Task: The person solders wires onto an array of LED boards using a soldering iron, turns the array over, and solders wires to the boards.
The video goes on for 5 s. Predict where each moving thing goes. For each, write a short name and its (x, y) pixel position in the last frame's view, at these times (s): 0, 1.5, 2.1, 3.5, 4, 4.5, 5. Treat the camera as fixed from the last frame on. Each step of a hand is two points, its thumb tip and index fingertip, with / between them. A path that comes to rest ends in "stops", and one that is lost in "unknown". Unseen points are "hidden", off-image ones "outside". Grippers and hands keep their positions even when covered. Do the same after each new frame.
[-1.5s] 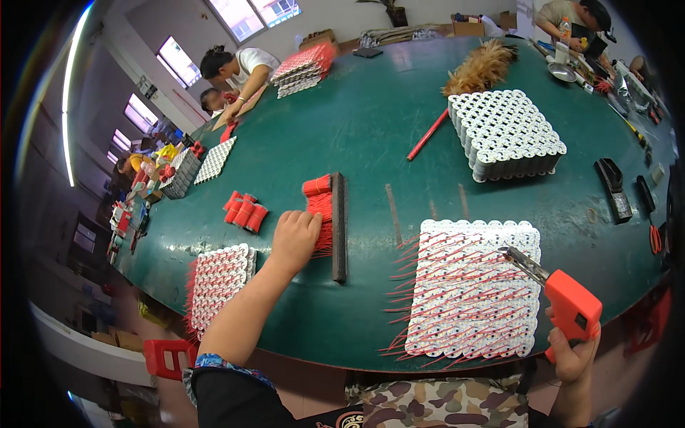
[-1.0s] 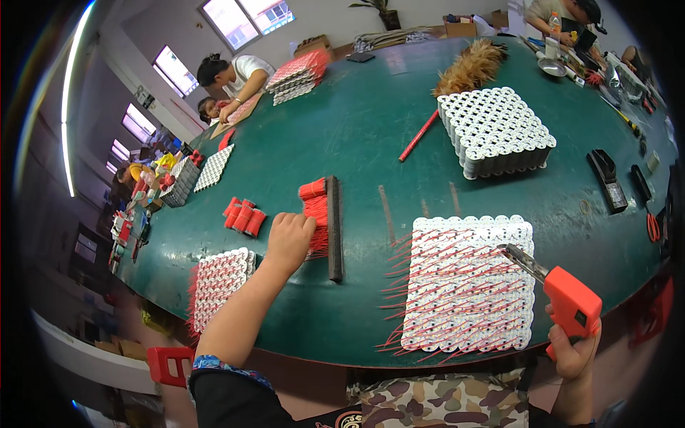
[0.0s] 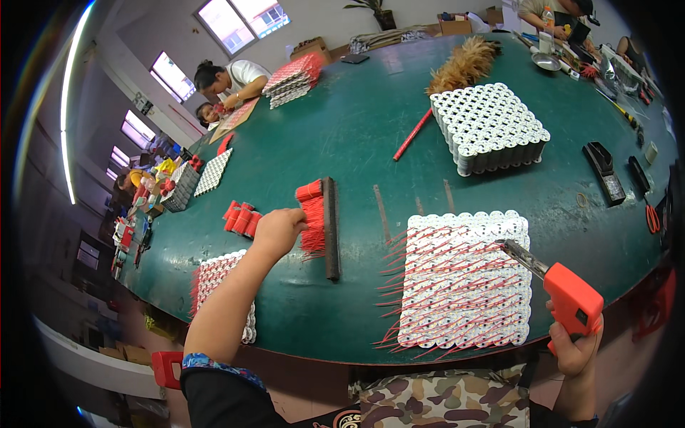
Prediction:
red soldering gun: (568, 293) (564, 293) (565, 265) (541, 265) (543, 265) (541, 267) (548, 268)
small bunch of red wires: (304, 223) (358, 209) (459, 219) (474, 235) stops
left hand: (304, 225)/(302, 219) (347, 216)/(345, 212) (438, 223)/(453, 215) (459, 242)/(466, 234) stops
right hand: (557, 331)/(561, 299) (549, 327)/(563, 294) (555, 301)/(558, 269) (534, 294)/(543, 256) (535, 297)/(542, 258) (533, 297)/(541, 259) (540, 298)/(548, 260)

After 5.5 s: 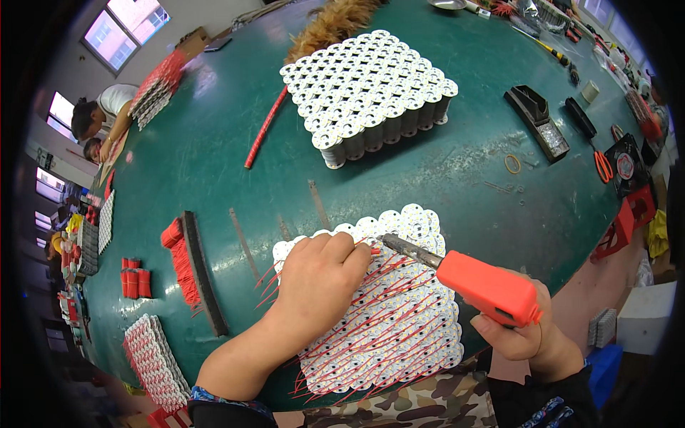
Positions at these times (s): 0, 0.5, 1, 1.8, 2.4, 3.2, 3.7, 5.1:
red soldering gun: (479, 284) (477, 287) (481, 287) (490, 282) (498, 278) (506, 273) (489, 272) (496, 275)
small bunch of red wires: (375, 250) (375, 250) (376, 249) (376, 249) (375, 249) (380, 243) (388, 237) (388, 241)
left hand: (356, 268)/(359, 257) (354, 266)/(362, 253) (356, 266)/(357, 259) (353, 265)/(363, 252) (356, 264)/(362, 252) (353, 256)/(364, 244) (367, 254)/(376, 243) (368, 253)/(373, 245)

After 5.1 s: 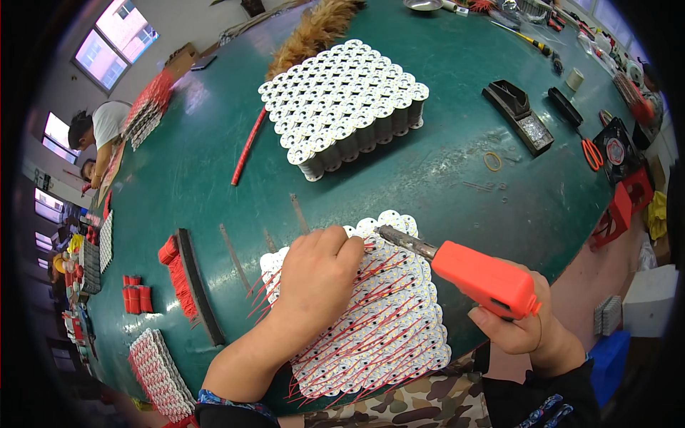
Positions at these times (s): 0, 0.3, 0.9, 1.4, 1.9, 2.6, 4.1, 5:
red soldering gun: (476, 275) (479, 276) (474, 283) (474, 284) (478, 278) (482, 270) (500, 269) (489, 277)
small bunch of red wires: (368, 247) (376, 246) (377, 246) (376, 246) (378, 249) (387, 235) (389, 235) hidden
left hand: (349, 260)/(354, 252) (355, 261)/(364, 250) (361, 265)/(362, 256) (356, 265)/(364, 253) (355, 258)/(368, 248) (367, 253)/(378, 240) (373, 246)/(382, 237) unknown

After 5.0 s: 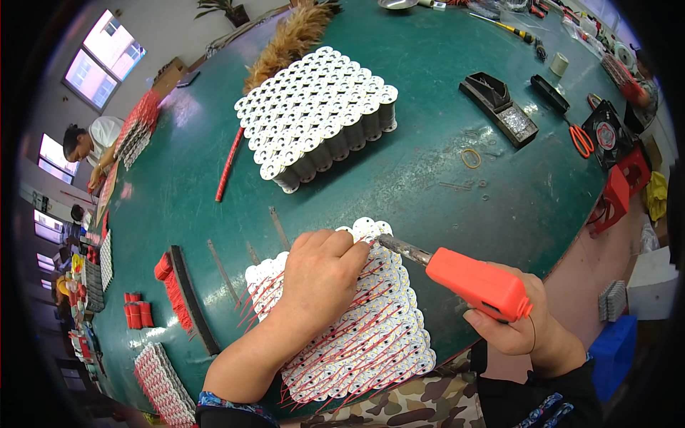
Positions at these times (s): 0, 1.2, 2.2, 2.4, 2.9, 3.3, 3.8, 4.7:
red soldering gun: (469, 280) (477, 277) (539, 288) (542, 308) (559, 349) (571, 340) (569, 327) (556, 299)
LED board array with red wires: (351, 318) (351, 318) (351, 318) (351, 318) (337, 305) (337, 304) (308, 345) (123, 398)
small bunch of red wires: hidden (372, 242) (172, 298) (176, 291) hidden hidden hidden hidden
right hand: (465, 317)/(470, 269) (471, 316)/(480, 265) (524, 332)/(531, 291) (523, 349)/(533, 307) (534, 382)/(545, 354) (550, 370)/(560, 343) (550, 358)/(557, 330) (540, 330)/(547, 301)

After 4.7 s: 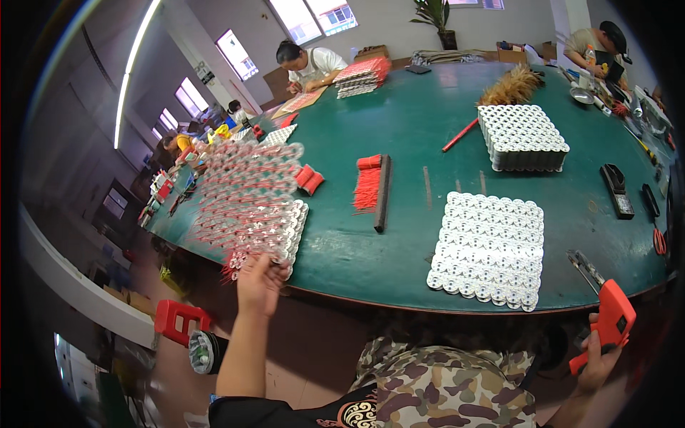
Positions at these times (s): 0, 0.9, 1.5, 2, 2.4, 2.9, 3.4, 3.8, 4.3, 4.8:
red soldering gun: (612, 310) (610, 314) (597, 289) (593, 291) (590, 289) (593, 296) (595, 297) (593, 296) (593, 300) (595, 303)
LED board array with red wires: (246, 201) (273, 220) stops
left hand: (263, 254)/(268, 255) (454, 308)/(483, 261) (470, 310)/(488, 270) (361, 187)/(363, 179) (362, 190)/(364, 185) (358, 190)/(364, 186) (359, 213)/(360, 202) (358, 207)/(360, 204) (356, 205)/(359, 199) (352, 202)/(356, 199)
right hand: (595, 335)/(606, 312) (590, 335)/(599, 314) (577, 316)/(592, 288) (573, 318)/(588, 290) (570, 316)/(582, 289) (573, 324)/(588, 295) (575, 325)/(589, 298) (573, 323)/(586, 297) (573, 327)/(588, 299) (575, 330)/(588, 304)

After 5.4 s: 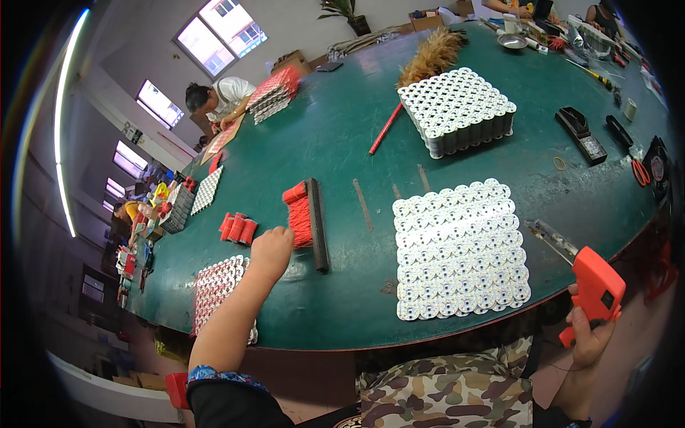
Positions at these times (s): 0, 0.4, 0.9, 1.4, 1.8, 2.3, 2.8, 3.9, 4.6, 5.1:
red soldering gun: (595, 279) (594, 277) (597, 278) (603, 272) (606, 269) (599, 279) (595, 285) (497, 279) (474, 289) (461, 298)
small bunch of red wires: (295, 234) (310, 233) (316, 238) (331, 225) hidden hidden hidden (447, 304) (457, 321) (447, 329)
left hand: (284, 243)/(285, 241) (295, 241)/(302, 233) (299, 248)/(306, 240) (314, 234)/(317, 228) (355, 236)/(353, 234) (346, 260)/(350, 254) (341, 257)/(344, 251) (446, 313)/(447, 312) (451, 329)/(457, 328) (445, 334)/(451, 334)
right hand: (577, 313)/(588, 280) (578, 311)/(588, 277) (580, 311)/(590, 278) (587, 307)/(595, 280) (597, 298)/(604, 273) (582, 313)/(593, 283) (577, 320)/(588, 288) (473, 326)/(497, 263) (458, 327)/(473, 274) (452, 329)/(467, 277)

